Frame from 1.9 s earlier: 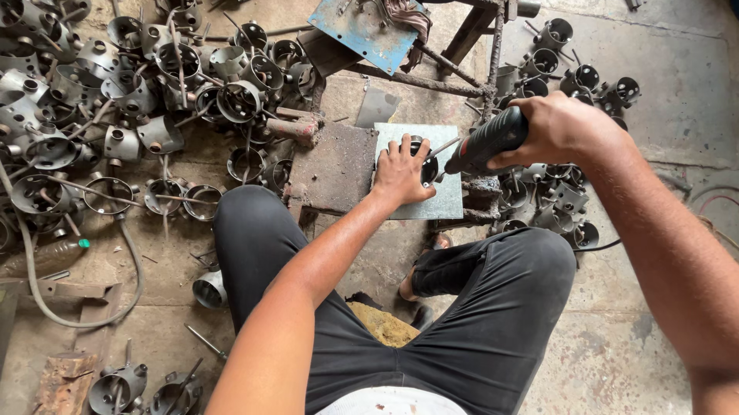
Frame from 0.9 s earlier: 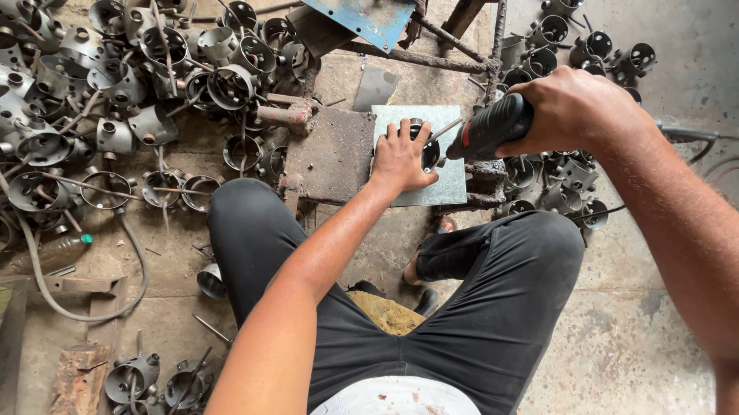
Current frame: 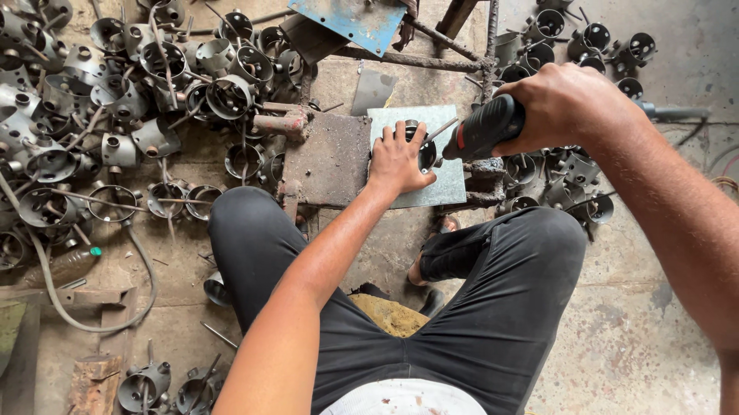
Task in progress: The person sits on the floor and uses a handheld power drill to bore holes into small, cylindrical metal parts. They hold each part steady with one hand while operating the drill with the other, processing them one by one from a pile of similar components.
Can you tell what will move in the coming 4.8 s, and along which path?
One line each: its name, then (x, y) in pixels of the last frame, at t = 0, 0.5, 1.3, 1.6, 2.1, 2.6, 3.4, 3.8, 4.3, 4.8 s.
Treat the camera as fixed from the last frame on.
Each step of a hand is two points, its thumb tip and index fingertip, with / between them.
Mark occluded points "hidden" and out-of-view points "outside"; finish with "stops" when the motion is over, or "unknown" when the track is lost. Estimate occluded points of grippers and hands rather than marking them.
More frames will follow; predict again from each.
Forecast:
dark corded power drill with red switch: (490, 126) (485, 131) (482, 135) (484, 134) (488, 132) (484, 129) (483, 131) (507, 115) (535, 136) (513, 144)
right hand: (507, 154)/(505, 111) (502, 157)/(501, 114) (501, 155)/(495, 117) (501, 157)/(497, 119) (524, 160)/(480, 93) (515, 153)/(479, 84) (503, 159)/(492, 101) (531, 149)/(521, 83) (560, 167)/(568, 105) (535, 176)/(544, 115)

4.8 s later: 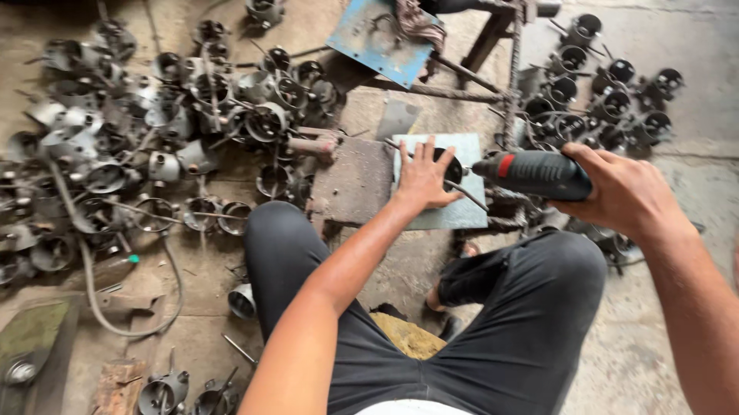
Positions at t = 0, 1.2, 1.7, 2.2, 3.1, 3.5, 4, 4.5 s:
dark corded power drill with red switch: (537, 174) (548, 174) (532, 158) (532, 149) (531, 131) (523, 138) (516, 141) (520, 145)
right hand: (559, 206)/(568, 147) (567, 207)/(579, 146) (559, 188)/(543, 128) (559, 184)/(539, 117) (563, 160)/(537, 102) (545, 165)/(539, 112) (536, 165)/(538, 120) (535, 170)/(541, 125)

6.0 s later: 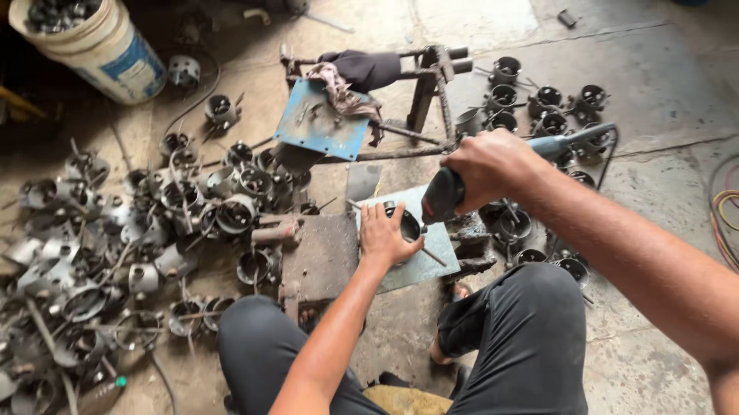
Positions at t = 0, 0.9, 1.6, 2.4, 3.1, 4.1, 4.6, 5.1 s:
right hand: (463, 209)/(465, 182) (463, 211)/(459, 181) (462, 209)/(458, 182) (462, 208)/(456, 179) (454, 212)/(458, 182) (475, 221)/(431, 156) (480, 202)/(428, 150) (457, 211)/(454, 176)

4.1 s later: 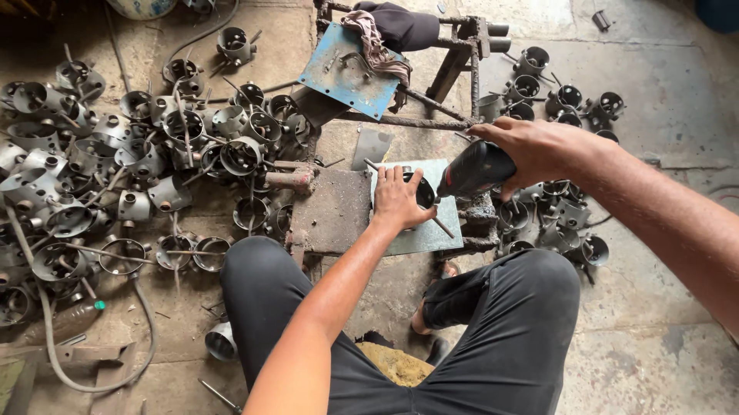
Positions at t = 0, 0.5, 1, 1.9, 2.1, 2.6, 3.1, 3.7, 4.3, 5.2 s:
dark corded power drill with red switch: (478, 167) (477, 166) (473, 163) (475, 161) (493, 151) (511, 184) (501, 195) (507, 196) (507, 191) (479, 160)
left hand: (435, 211)/(418, 169) (434, 211)/(417, 169) (435, 209)/(420, 169) (437, 209)/(421, 170) (435, 212)/(422, 173) (425, 223)/(420, 175) (433, 212)/(422, 175) stops
right hand: (504, 201)/(471, 127) (509, 183)/(469, 120) (487, 187)/(490, 152) (491, 185)/(488, 147) (511, 176)/(510, 141) (530, 213)/(529, 157) (517, 223)/(516, 170) (523, 223)/(522, 171) (524, 218)/(522, 170) (493, 184)/(499, 153)

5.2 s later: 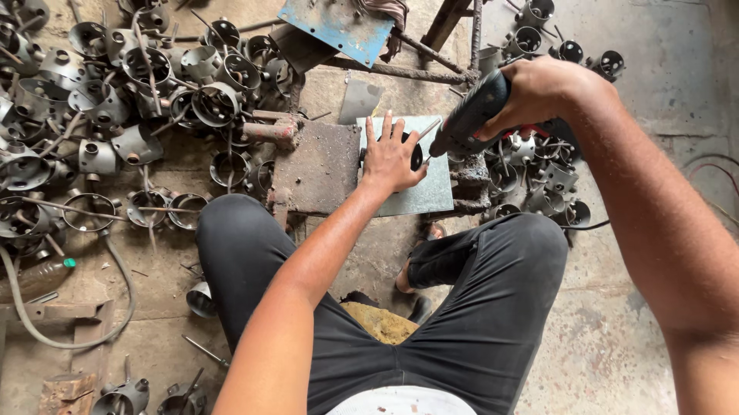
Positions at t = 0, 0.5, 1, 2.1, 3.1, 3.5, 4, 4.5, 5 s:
dark corded power drill with red switch: (473, 114) (473, 118) (470, 120) (472, 124) (467, 123) (468, 126) (471, 126) (464, 131) (466, 124)

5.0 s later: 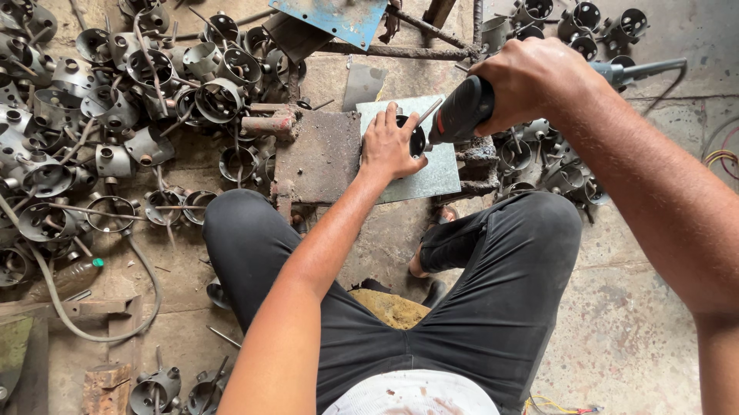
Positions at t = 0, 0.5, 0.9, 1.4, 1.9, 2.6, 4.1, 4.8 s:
dark corded power drill with red switch: (465, 108) (462, 110) (471, 113) (468, 109) (464, 112) (465, 108) (485, 174) (466, 152)
cylindrical metal part with rods: (404, 137) (403, 137) (400, 137) (401, 137) (401, 139) (400, 139) (389, 143) hidden
left hand: (420, 157)/(411, 113) (420, 158)/(410, 113) (419, 159)/(411, 113) (419, 161)/(411, 114) (421, 160)/(412, 114) (421, 159)/(412, 115) (399, 170)/(403, 113) (483, 17)/outside
right hand: (485, 131)/(488, 88) (486, 134)/(484, 88) (510, 139)/(460, 74) (500, 126)/(454, 57) (486, 134)/(479, 96) (485, 137)/(489, 98) (495, 201)/(496, 160) (487, 182)/(480, 158)

